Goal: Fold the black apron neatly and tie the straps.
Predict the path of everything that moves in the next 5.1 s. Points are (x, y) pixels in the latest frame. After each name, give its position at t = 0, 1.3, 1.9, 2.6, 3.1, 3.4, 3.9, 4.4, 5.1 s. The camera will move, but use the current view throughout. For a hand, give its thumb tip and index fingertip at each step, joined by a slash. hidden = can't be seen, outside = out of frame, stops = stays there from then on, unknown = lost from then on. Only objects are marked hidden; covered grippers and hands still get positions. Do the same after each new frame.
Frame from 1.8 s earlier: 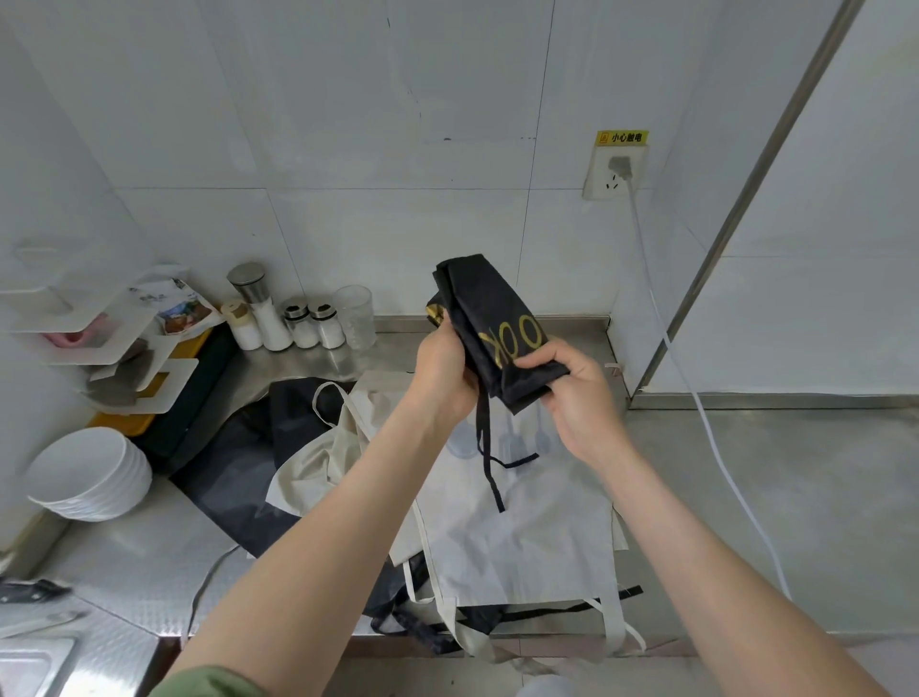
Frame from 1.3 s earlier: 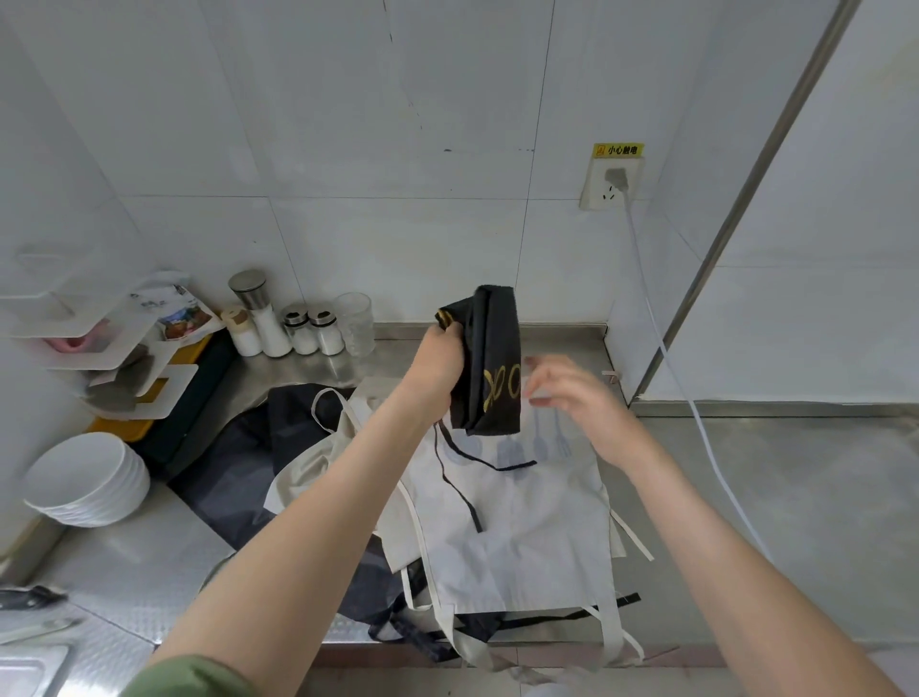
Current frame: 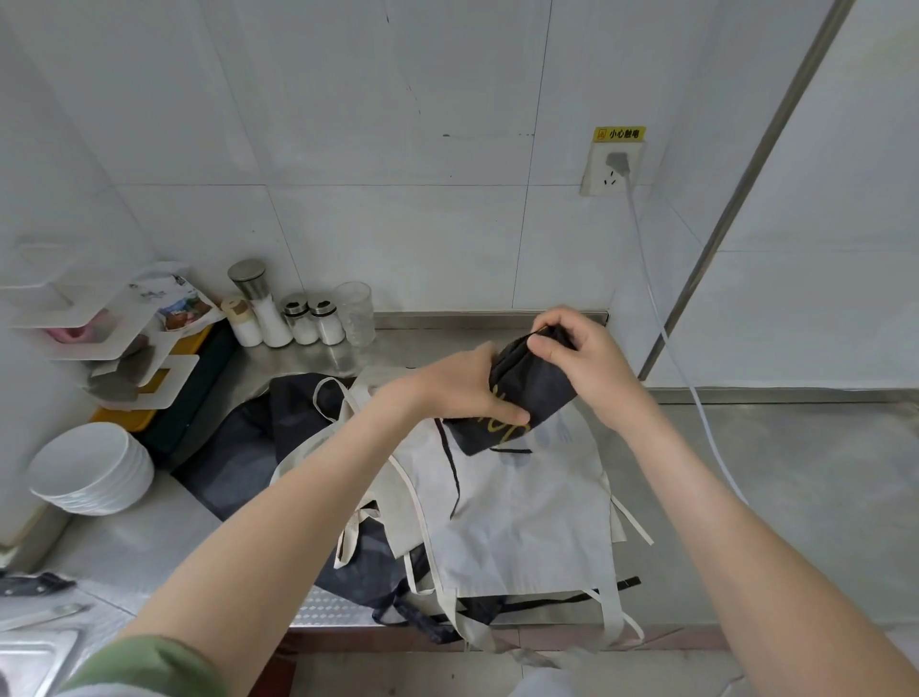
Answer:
black apron with gold lettering: (514, 391) (513, 396) (513, 420) (515, 445) (502, 451) (497, 451) (493, 472) (469, 469) (478, 461)
left hand: (525, 414)/(503, 376) (509, 389)/(499, 349) (496, 374)/(492, 367) (509, 410)/(509, 405) (494, 407)/(486, 373) (484, 390)/(478, 392) (490, 405)/(483, 409) (473, 413)/(465, 418) (473, 399)/(473, 407)
right hand: (529, 342)/(532, 339) (495, 400)/(490, 372) (521, 340)/(514, 366) (496, 395)/(532, 292) (518, 365)/(516, 383) (547, 405)/(507, 378) (492, 427)/(506, 443) (501, 408)/(505, 425) (531, 411)/(538, 421)

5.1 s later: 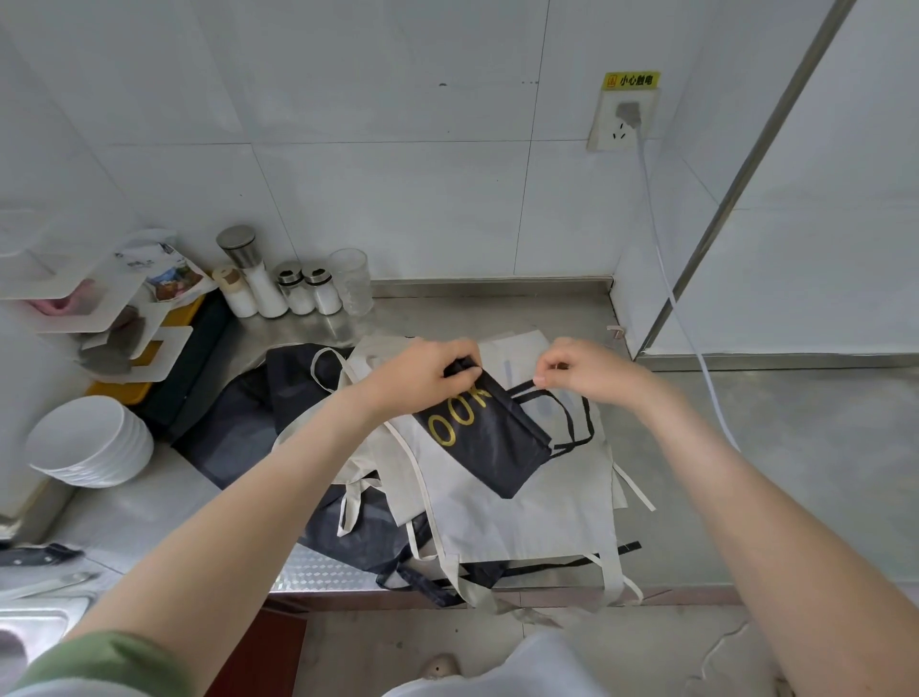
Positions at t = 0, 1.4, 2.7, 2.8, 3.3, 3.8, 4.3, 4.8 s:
black apron with gold lettering: (480, 431) (487, 349) (520, 441) (537, 435) (638, 470) (650, 468) stops
left hand: (475, 368)/(474, 376) (446, 320)/(450, 323) (517, 451)/(495, 458) (544, 449)/(518, 449) (641, 486)/(631, 445) (638, 450)/(639, 474) (648, 438)/(654, 456) (643, 450)/(650, 468)
right hand: (534, 380)/(541, 390) (483, 381)/(485, 324) (524, 423)/(544, 434) (546, 417)/(562, 429) (648, 469)/(667, 463) (666, 464)/(642, 450) (668, 457)/(663, 461) (676, 459)/(674, 462)

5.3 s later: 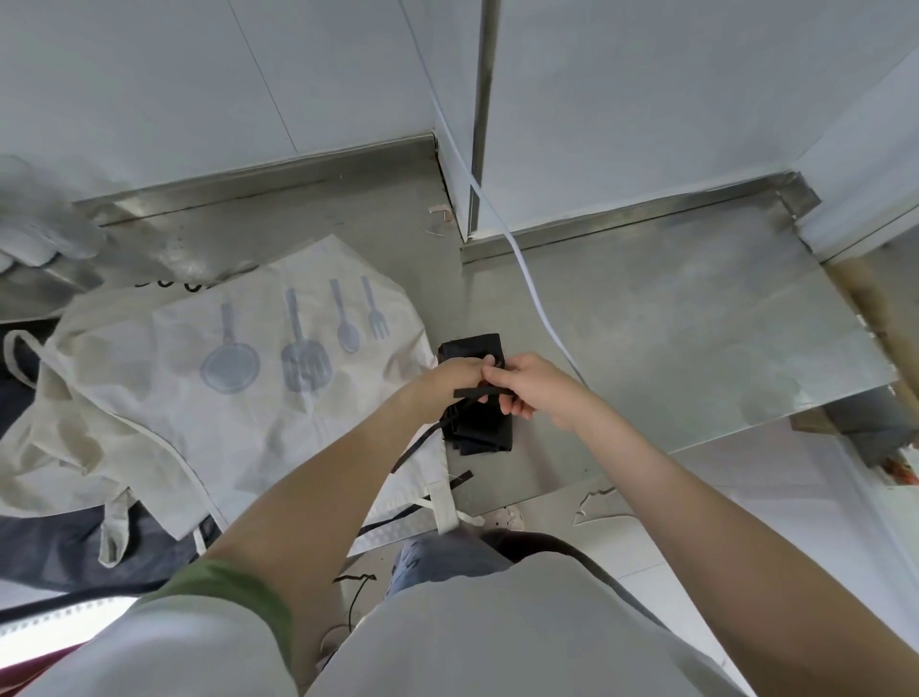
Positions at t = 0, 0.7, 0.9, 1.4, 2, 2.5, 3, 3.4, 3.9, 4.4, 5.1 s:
black apron with gold lettering: (475, 395) (476, 397) (477, 399) (483, 403) (477, 404) (472, 406) (473, 409) (471, 410) (465, 408) stops
left hand: (505, 368)/(500, 391) (478, 372)/(483, 396) (490, 370)/(497, 400) (524, 411)/(522, 414) (481, 372)/(499, 395) (473, 383)/(475, 408) (476, 400)/(472, 408) (453, 379)/(468, 402) (420, 386)/(425, 385) (422, 396)/(422, 420) (440, 365)/(441, 386)
right hand: (482, 369)/(486, 388) (506, 382)/(508, 399) (509, 365)/(482, 365) (475, 368)/(445, 380) (515, 387)/(500, 384) (486, 402)/(512, 408) (479, 376)/(476, 380) (502, 348)/(512, 355) (517, 399)/(535, 411) (526, 394)/(535, 419) (490, 365)/(475, 376)

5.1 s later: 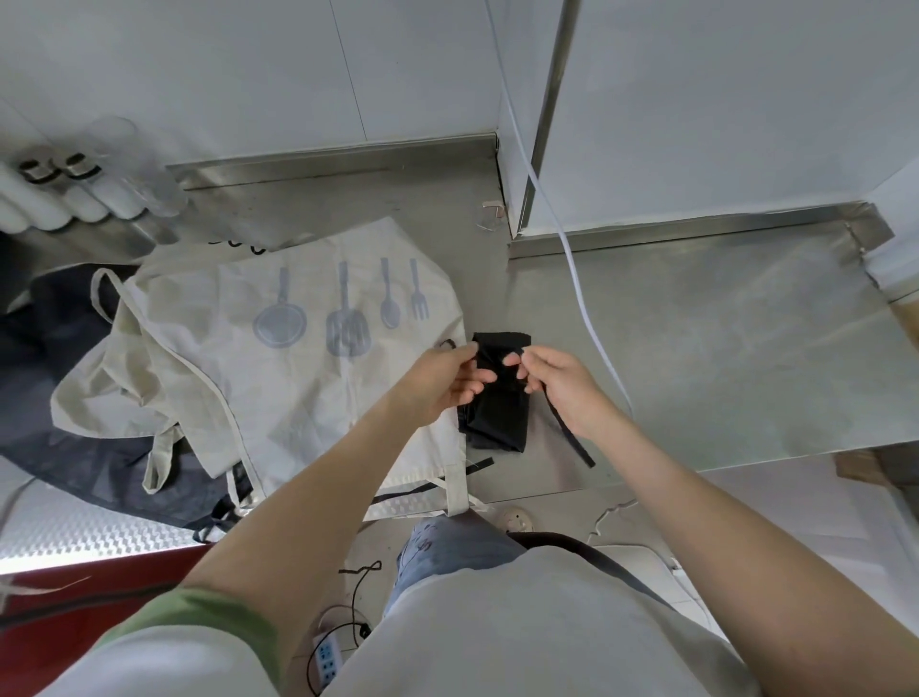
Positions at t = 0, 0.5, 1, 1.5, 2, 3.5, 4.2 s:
left hand: (476, 349)/(474, 368) (497, 350)/(497, 350) (522, 364)/(514, 370) (494, 350)/(511, 362) (524, 371)/(525, 380) (495, 352)/(512, 369) (506, 371)/(509, 368)
right hand: (525, 356)/(508, 364) (514, 362)/(504, 364) (530, 354)/(518, 354) (558, 341)/(540, 342) (536, 369)/(513, 359) (519, 370)/(514, 351) (522, 366)/(516, 353)

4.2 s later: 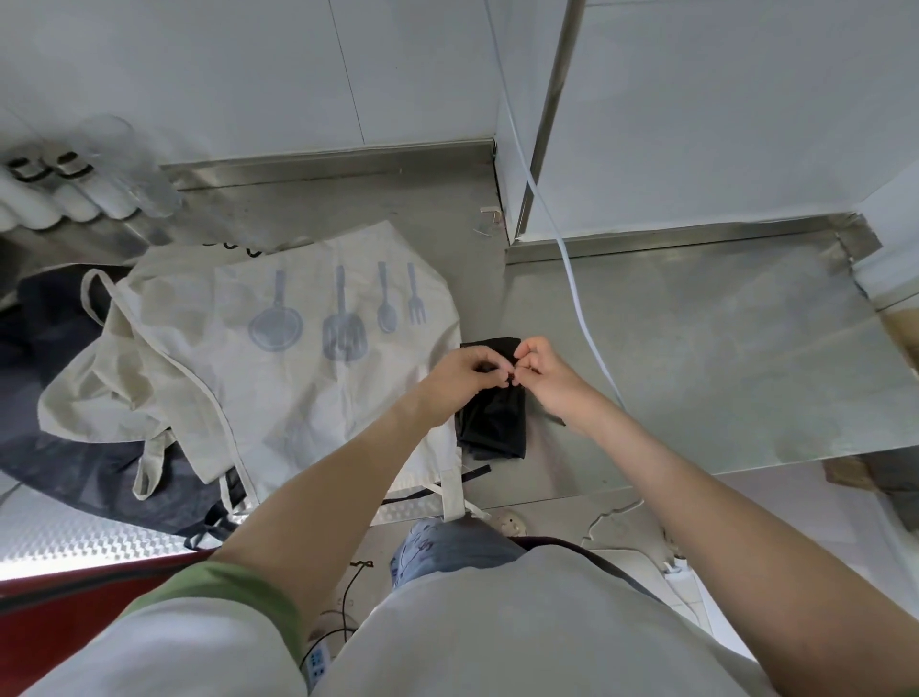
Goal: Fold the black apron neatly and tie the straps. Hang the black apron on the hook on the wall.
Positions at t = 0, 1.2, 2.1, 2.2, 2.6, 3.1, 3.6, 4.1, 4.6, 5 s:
black apron with gold lettering: (492, 398) (496, 396) (488, 349) (484, 350) (493, 317) (482, 299) (501, 241) (536, 52) outside outside
left hand: (503, 376)/(506, 373) (474, 389)/(467, 392) (481, 350)/(484, 335) (486, 341)/(484, 331) (500, 290)/(482, 301) (488, 250)/(484, 265) (473, 202)/(494, 216) (524, 41)/(553, 29) outside outside
right hand: (519, 372)/(514, 358) (551, 380)/(539, 377) (526, 329)/(506, 258) (514, 314)/(487, 292) (516, 246)/(522, 251) (488, 236)/(487, 245) (556, 121)/(515, 123) (552, 16)/(541, 9) outside outside

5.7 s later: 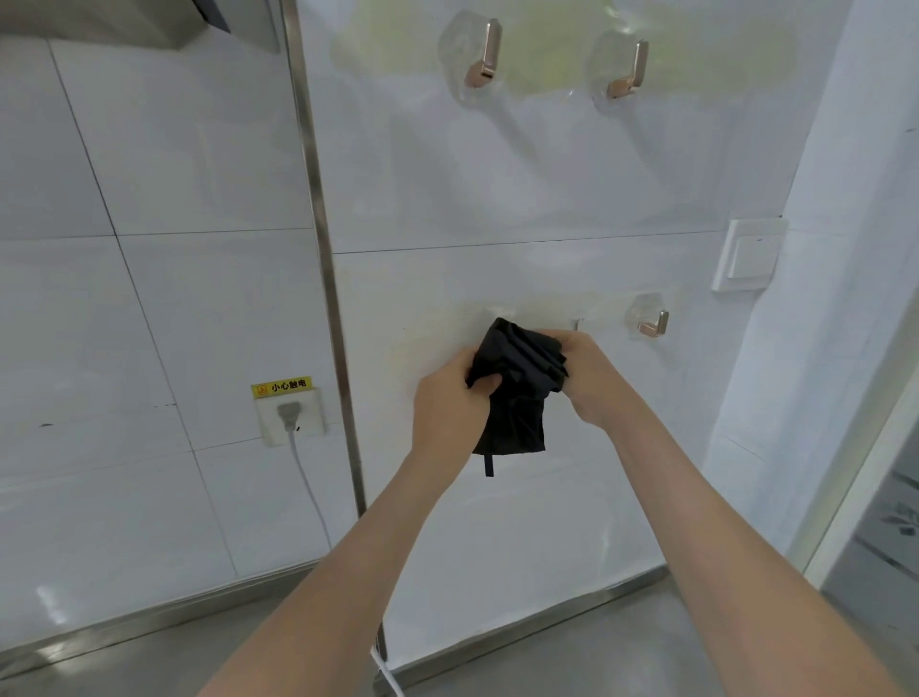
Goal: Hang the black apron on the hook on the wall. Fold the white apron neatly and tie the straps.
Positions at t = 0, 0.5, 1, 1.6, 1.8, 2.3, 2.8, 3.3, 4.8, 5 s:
left hand: (490, 372)/(494, 368) (494, 386)/(484, 404) (391, 478)/(404, 475) outside outside outside outside unknown
right hand: (530, 355)/(504, 346) (537, 354)/(526, 380) (399, 485)/(398, 472) outside outside outside outside outside outside outside

